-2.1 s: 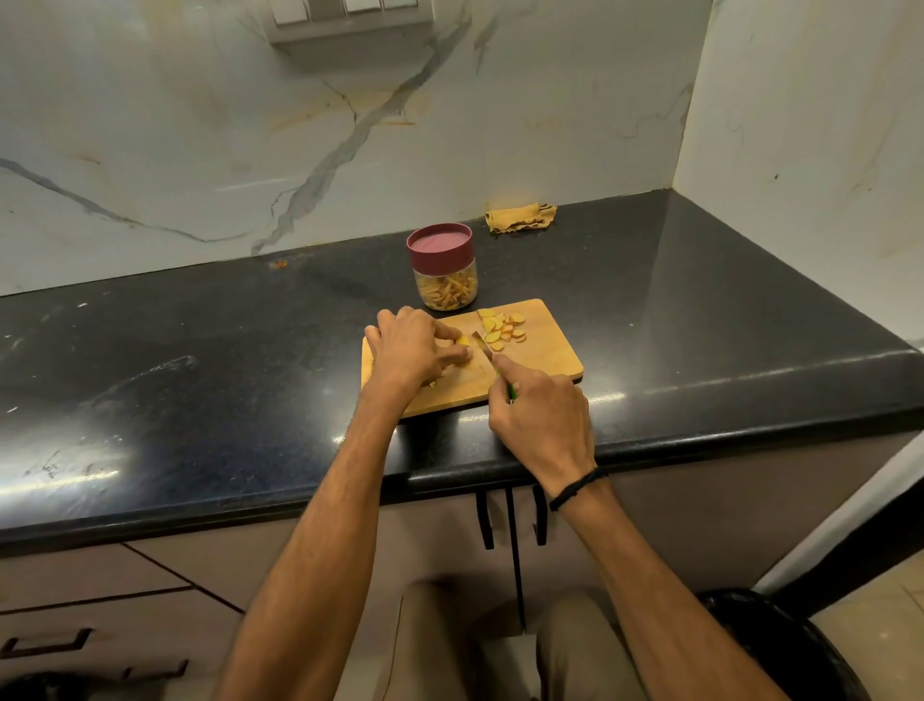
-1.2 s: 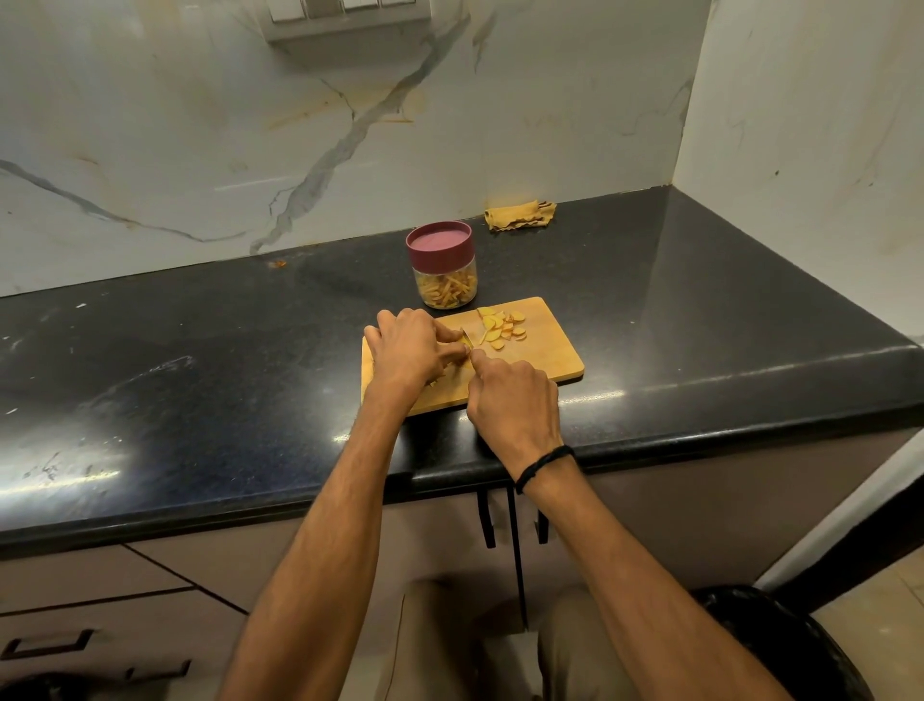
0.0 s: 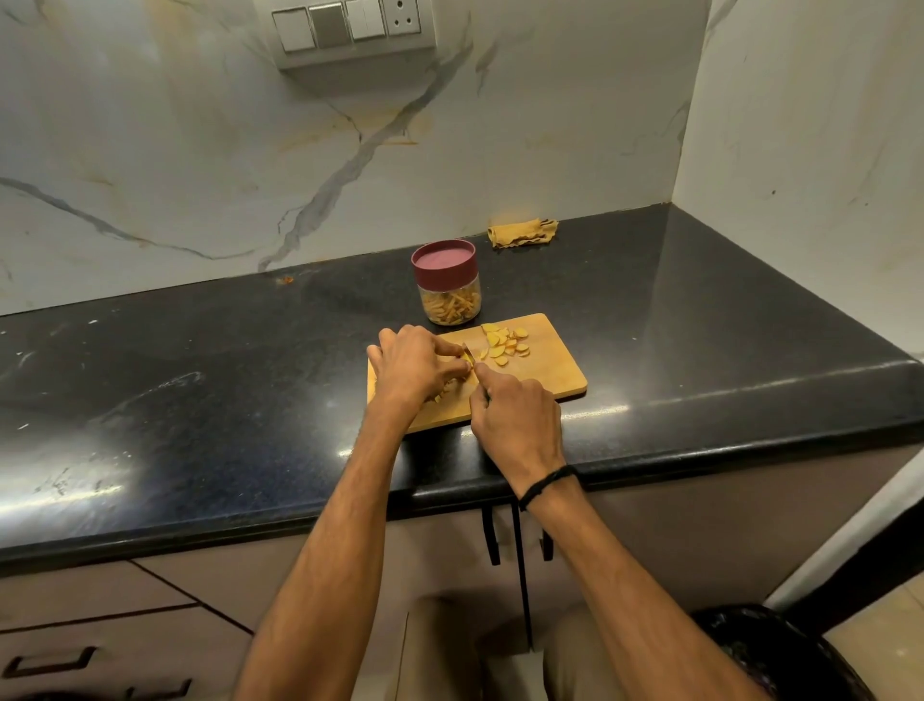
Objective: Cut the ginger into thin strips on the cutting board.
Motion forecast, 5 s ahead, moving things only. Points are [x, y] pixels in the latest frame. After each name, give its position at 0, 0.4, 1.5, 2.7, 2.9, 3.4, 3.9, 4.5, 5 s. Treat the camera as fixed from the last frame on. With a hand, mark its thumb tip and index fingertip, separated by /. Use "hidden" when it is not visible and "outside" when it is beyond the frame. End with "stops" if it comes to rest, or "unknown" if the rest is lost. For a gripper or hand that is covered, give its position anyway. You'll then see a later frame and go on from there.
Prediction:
small green-handled knife: [476, 369] [474, 371] [474, 369] [476, 375] [487, 390] [487, 386] [493, 379] [483, 373] [474, 368]
right hand: [474, 374]/[473, 354] [477, 382]/[474, 364] [473, 372]/[472, 349] [482, 386]/[477, 362] [495, 406]/[491, 374] [489, 391]/[488, 361] [495, 384]/[498, 352] [482, 378]/[484, 347] [476, 372]/[475, 343]

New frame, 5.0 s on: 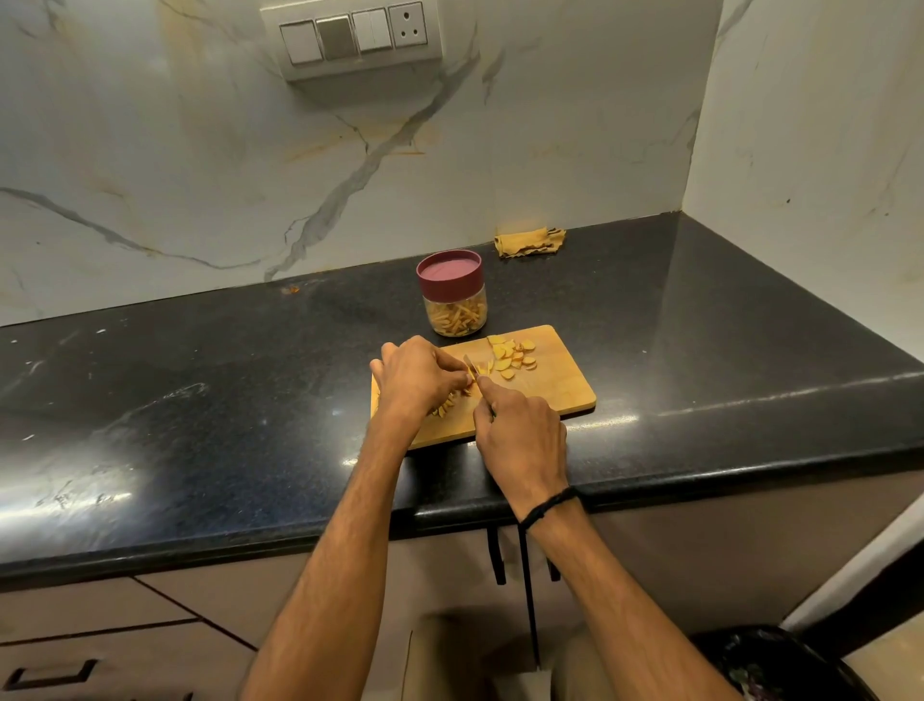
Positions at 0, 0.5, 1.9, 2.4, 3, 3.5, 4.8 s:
small green-handled knife: [479, 383] [477, 384] [489, 405] [489, 389] [493, 392] [493, 386] [558, 351]
left hand: [468, 369]/[461, 366] [469, 370]/[460, 365] [468, 369]/[458, 366] [457, 363]/[451, 361] [446, 354]/[445, 350] [444, 355]/[444, 348] [485, 343]/[498, 326]
right hand: [482, 387]/[481, 357] [482, 401]/[475, 376] [494, 421]/[492, 399] [490, 396]/[491, 364] [496, 406]/[498, 368] [495, 402]/[502, 361] [563, 360]/[564, 337]

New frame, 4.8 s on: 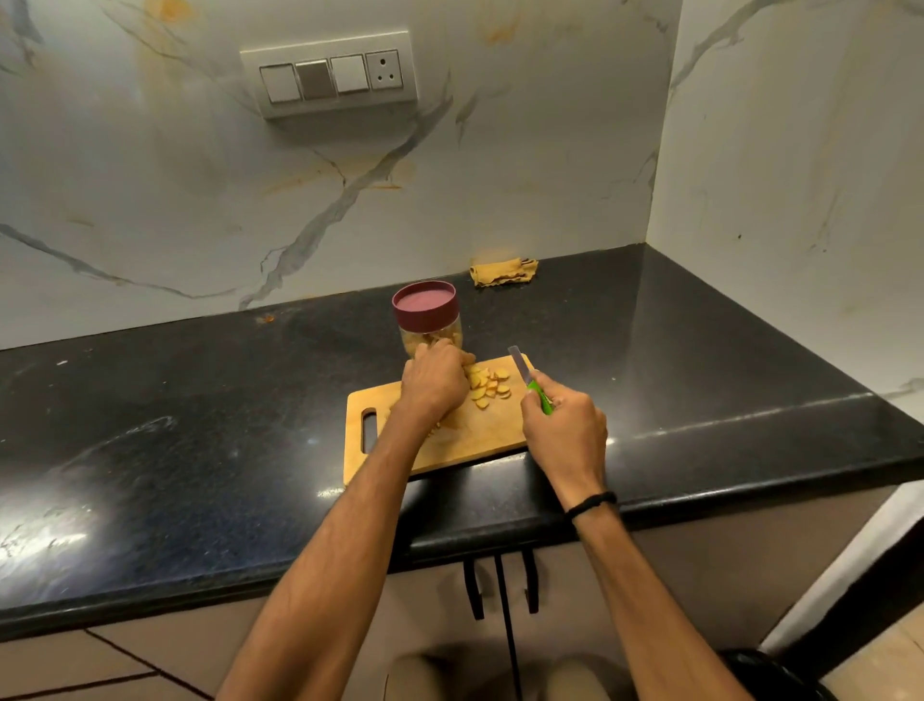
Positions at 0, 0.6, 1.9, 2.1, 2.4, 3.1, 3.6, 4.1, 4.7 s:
small green-handled knife: [530, 380] [527, 389] [504, 407] [501, 408] [487, 411] [475, 412] [471, 407] [464, 403] [484, 414]
ginger slice: [471, 374] [469, 371] [457, 395] [452, 399] [454, 396] stops
left hand: [461, 371]/[473, 354] [465, 367]/[467, 354] [451, 387]/[447, 392] [432, 387]/[442, 364] [451, 395]/[457, 377] [460, 398]/[450, 383] stops
right hand: [535, 388]/[536, 366] [528, 394]/[529, 368] [507, 411]/[502, 384] [502, 411]/[498, 385] [488, 410]/[488, 383] [475, 410]/[480, 377] [470, 411]/[472, 378] [463, 410]/[459, 380] [488, 420]/[491, 385]

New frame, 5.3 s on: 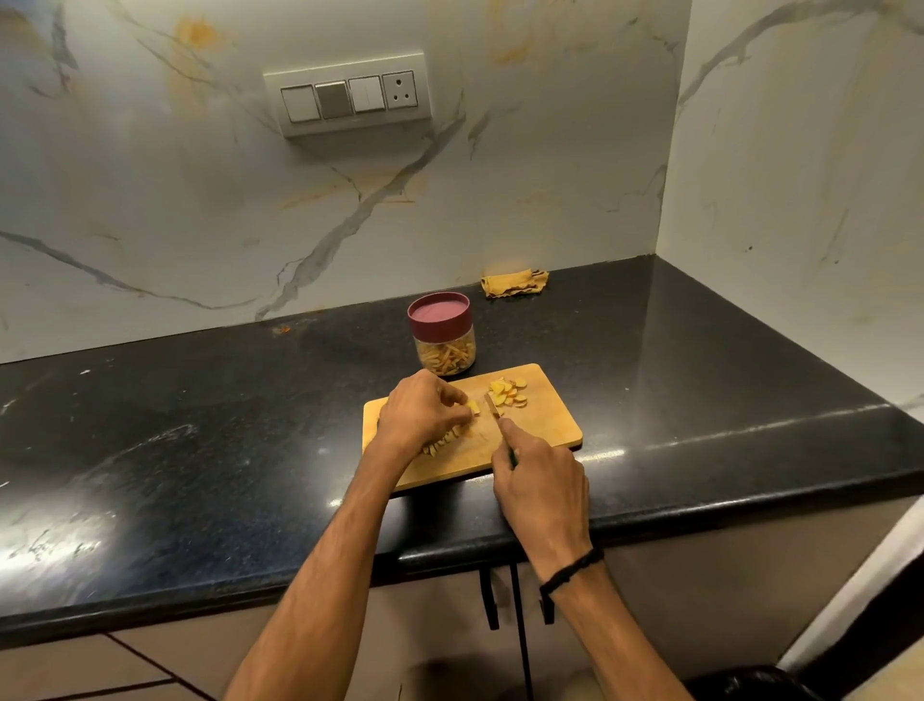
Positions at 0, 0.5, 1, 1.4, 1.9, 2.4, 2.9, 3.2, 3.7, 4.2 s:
small green-handled knife: [500, 423] [487, 418] [500, 413] [496, 416] [484, 418] [490, 428] [495, 416] [486, 413] [481, 417] [489, 431]
right hand: [503, 429]/[509, 394] [485, 420]/[487, 387] [503, 419]/[509, 386] [497, 418]/[502, 386] [486, 425]/[489, 391] [496, 437]/[495, 409] [501, 419]/[499, 386] [491, 418]/[491, 384] [485, 421]/[484, 388] [499, 440]/[491, 407]

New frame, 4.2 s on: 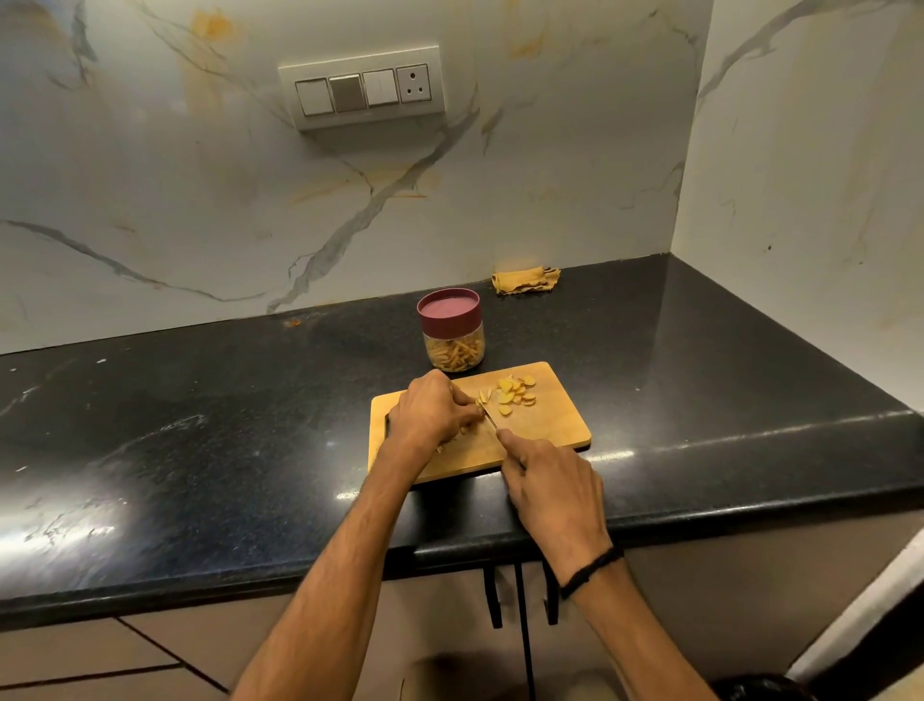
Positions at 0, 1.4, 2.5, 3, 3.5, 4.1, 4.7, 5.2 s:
small green-handled knife: [497, 429] [516, 441] [495, 424] [499, 437] [506, 410] [496, 413] [473, 436] [563, 406]
ginger slice: [481, 403] [480, 409] [474, 404] [476, 406] [469, 406] [469, 406] [457, 425] hidden
left hand: [480, 410]/[475, 407] [472, 410]/[470, 402] [469, 411]/[472, 402] [470, 408]/[464, 409] [444, 376]/[451, 373] [438, 365]/[441, 342] [454, 374]/[456, 356] [520, 389]/[496, 356]
right hand: [507, 438]/[500, 405] [530, 451]/[520, 417] [498, 422]/[495, 390] [511, 450]/[505, 415] [512, 411]/[511, 379] [503, 420]/[501, 384] [478, 444]/[477, 409] [568, 414]/[567, 390]

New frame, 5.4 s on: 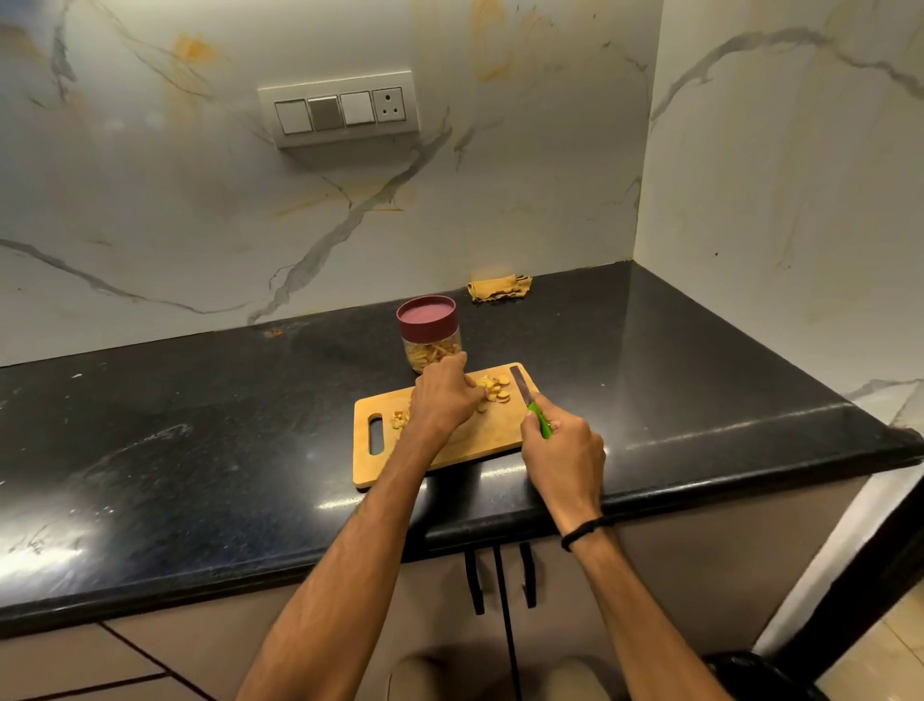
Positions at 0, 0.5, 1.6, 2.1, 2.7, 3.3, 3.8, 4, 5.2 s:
small green-handled knife: [530, 402] [529, 403] [530, 404] [496, 422] [502, 416] [476, 411] [470, 411] [487, 432] [468, 409]
ginger slice: hidden [478, 382] [481, 368] [448, 366] [457, 405] stops
left hand: [486, 388]/[470, 366] [487, 388]/[484, 373] [472, 360]/[475, 361] [435, 356]/[438, 361] [454, 391]/[455, 385] [459, 408]/[459, 394] stops
right hand: [532, 409]/[535, 385] [532, 410]/[535, 386] [531, 412]/[533, 388] [501, 421]/[493, 399] [505, 418]/[501, 392] [477, 414]/[476, 388] [472, 415]/[467, 402] [494, 446]/[489, 416] [472, 410]/[468, 394]

